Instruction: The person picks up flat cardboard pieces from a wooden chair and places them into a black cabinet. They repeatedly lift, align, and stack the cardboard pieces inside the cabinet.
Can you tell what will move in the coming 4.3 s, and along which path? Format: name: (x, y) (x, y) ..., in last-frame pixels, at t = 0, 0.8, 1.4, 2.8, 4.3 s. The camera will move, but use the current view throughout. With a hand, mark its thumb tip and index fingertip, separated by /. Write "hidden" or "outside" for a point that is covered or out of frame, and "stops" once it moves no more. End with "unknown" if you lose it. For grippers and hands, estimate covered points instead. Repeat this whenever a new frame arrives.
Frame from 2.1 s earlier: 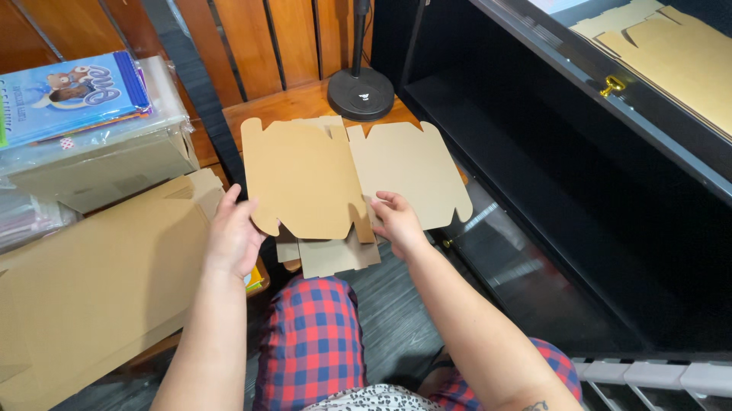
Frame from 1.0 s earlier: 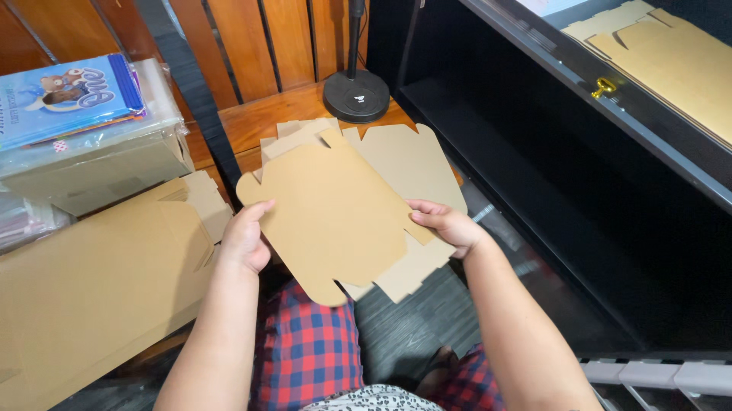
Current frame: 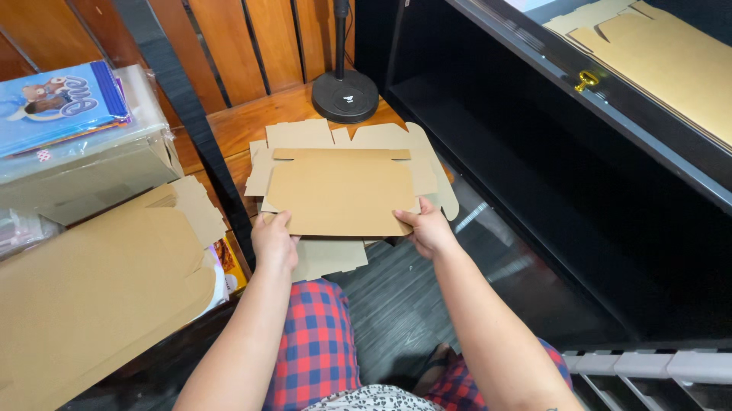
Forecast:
flat brown die-cut cardboard sheet: (341, 192) (365, 166) (637, 124) (703, 66) (699, 76)
left hand: (291, 207)/(274, 202) (291, 211)/(276, 195) (517, 148)/(512, 147) (653, 41)/(662, 24) (603, 37)/(612, 43)
right hand: (393, 210)/(400, 197) (450, 193)/(458, 171) outside outside outside

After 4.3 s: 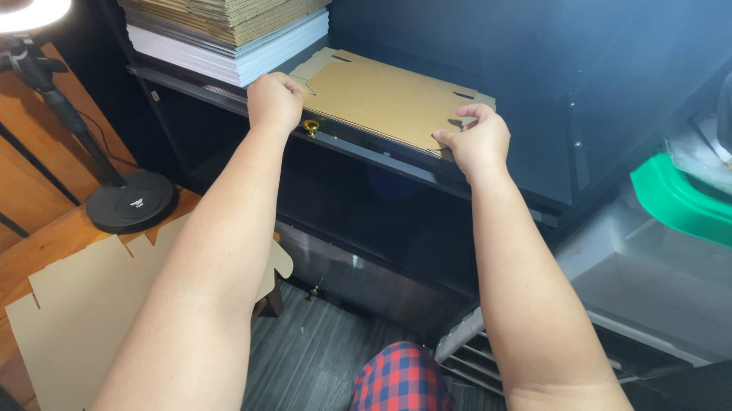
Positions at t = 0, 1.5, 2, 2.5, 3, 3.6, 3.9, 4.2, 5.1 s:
flat brown die-cut cardboard sheet: (387, 97) (351, 115) stops
flat brown die-cut cardboard sheet: (120, 297) (120, 297) (120, 297) (128, 321) (127, 319) (128, 321) (133, 318) (144, 315) (142, 316)
left hand: (291, 92)/(303, 94) (95, 342)/(63, 333) outside/(67, 398) (115, 398)/(92, 377) (109, 409)/(88, 379) stops
right hand: (437, 135)/(456, 114) (395, 144)/(403, 140) (230, 286)/(224, 273) (220, 333)/(211, 304) (240, 322)/(220, 299) (244, 317)/(222, 300) (265, 281)/(264, 263) (292, 272)/(298, 258) (294, 267)/(295, 257)

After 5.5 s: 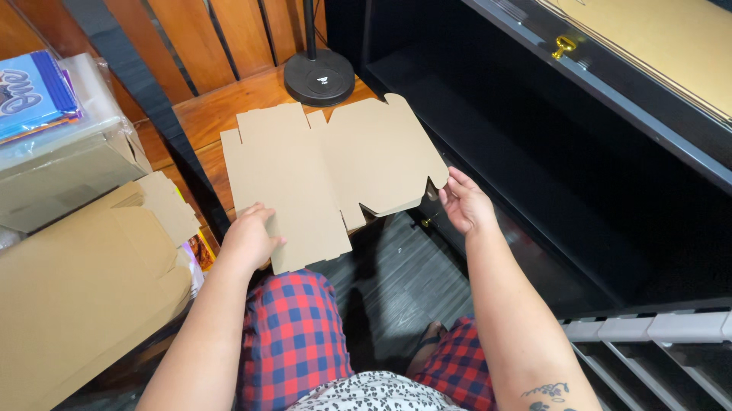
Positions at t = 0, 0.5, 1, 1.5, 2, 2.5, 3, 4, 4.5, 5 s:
flat brown die-cut cardboard sheet: (325, 175) (326, 177) (327, 177) (328, 176) (328, 167) (304, 174) (267, 176) (277, 177) (330, 150) (361, 147)
left hand: (280, 240)/(271, 212) (280, 241)/(276, 215) (281, 240)/(276, 214) (282, 241)/(276, 215) (255, 187)/(260, 190) (191, 181)/(219, 179) (199, 197)/(196, 188) (224, 210)/(201, 187) (228, 185)/(241, 180) (311, 205)/(293, 194)
right hand: (447, 178)/(449, 168) (446, 176)/(450, 164) (437, 173)/(445, 167) (440, 173)/(447, 163) (438, 136)/(411, 126) (338, 192)/(339, 177) (336, 208)/(345, 198) (338, 190)/(337, 194) (368, 185)/(371, 175) (343, 196)/(350, 189)

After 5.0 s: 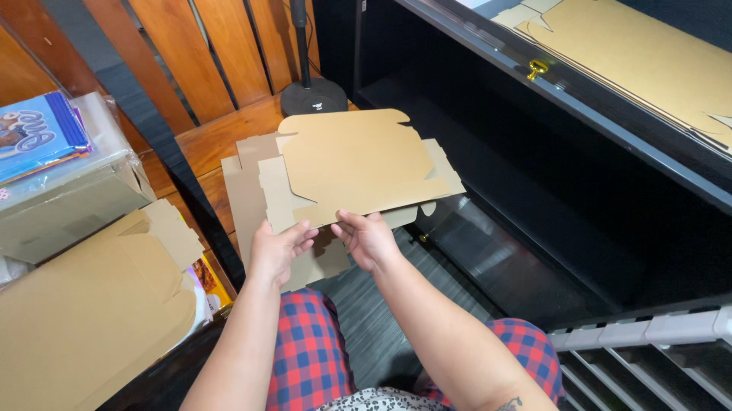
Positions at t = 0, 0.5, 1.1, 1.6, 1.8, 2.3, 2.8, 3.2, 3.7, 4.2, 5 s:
flat brown die-cut cardboard sheet: (355, 166) (329, 177) (336, 156) (473, 96) (562, 79) (658, 53) (632, 51) (626, 57) (626, 53) (629, 55) (629, 59)
left hand: (309, 223)/(291, 213) (271, 231)/(252, 219) (239, 223)/(228, 209) (342, 137)/(340, 117) (445, 78)/(436, 67) (580, 7)/outside (564, 20)/outside (553, 35)/(546, 8) (548, 35)/(540, 13) (542, 39)/(534, 22) (529, 39)/(517, 21)
right hand: (339, 213)/(346, 206) (405, 193)/(412, 190) (460, 186)/(467, 183) (657, 197)/(709, 137) outside outside outside (723, 140)/outside (728, 141)/outside (728, 147)/outside outside

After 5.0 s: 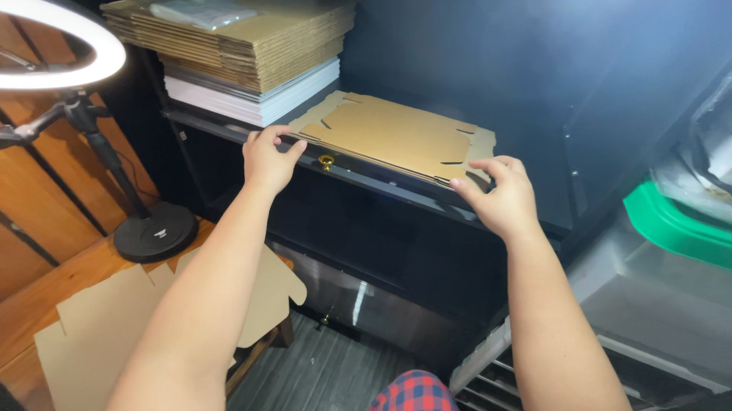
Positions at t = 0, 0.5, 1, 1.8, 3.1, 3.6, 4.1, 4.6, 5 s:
flat brown die-cut cardboard sheet: (143, 320) (143, 320) (143, 320) (112, 364) (97, 366) (85, 366) (93, 353) (20, 409) (65, 395)
left hand: (301, 145)/(289, 134) (162, 311)/(154, 303) outside/(102, 401) outside/(105, 400) outside/(105, 400) (124, 395)/(110, 391) (126, 387)/(111, 380) outside/(50, 388) (59, 396)/(63, 394)
right hand: (457, 181)/(472, 165) (508, 173)/(509, 167) (320, 255)/(318, 251) (292, 310)/(305, 288) (273, 290)/(283, 273) (218, 334)/(223, 321) (235, 301)/(234, 296) (208, 370)/(183, 361) (221, 350)/(229, 340)

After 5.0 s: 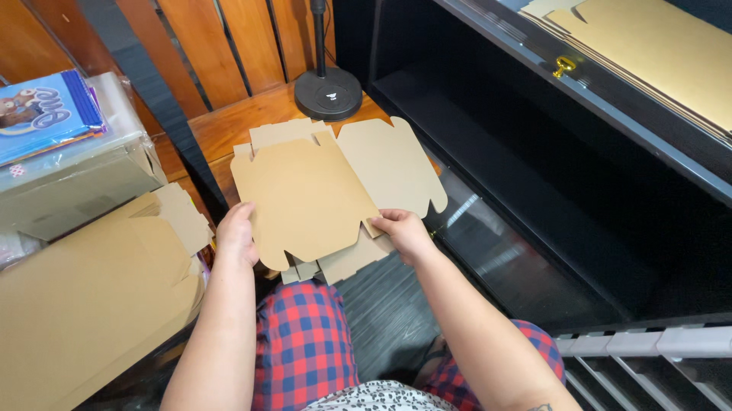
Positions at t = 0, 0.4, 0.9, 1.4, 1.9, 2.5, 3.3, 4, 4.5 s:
flat brown die-cut cardboard sheet: (307, 200) (311, 201) (336, 220) (336, 181) (339, 190) (343, 191) (446, 130) outside outside
left hand: (254, 199)/(253, 199) (257, 198)/(253, 198) (275, 200)/(263, 194) (287, 196)/(266, 193) (287, 214)/(248, 195) (287, 220)/(274, 197) (312, 184)/(302, 134) (582, 100)/(573, 50) (624, 13)/outside
right hand: (371, 218)/(375, 213) (373, 222)/(370, 205) (421, 216)/(413, 198) (383, 215)/(389, 202) (389, 218)/(410, 199) (398, 220)/(413, 190) (555, 215)/(573, 153) outside outside

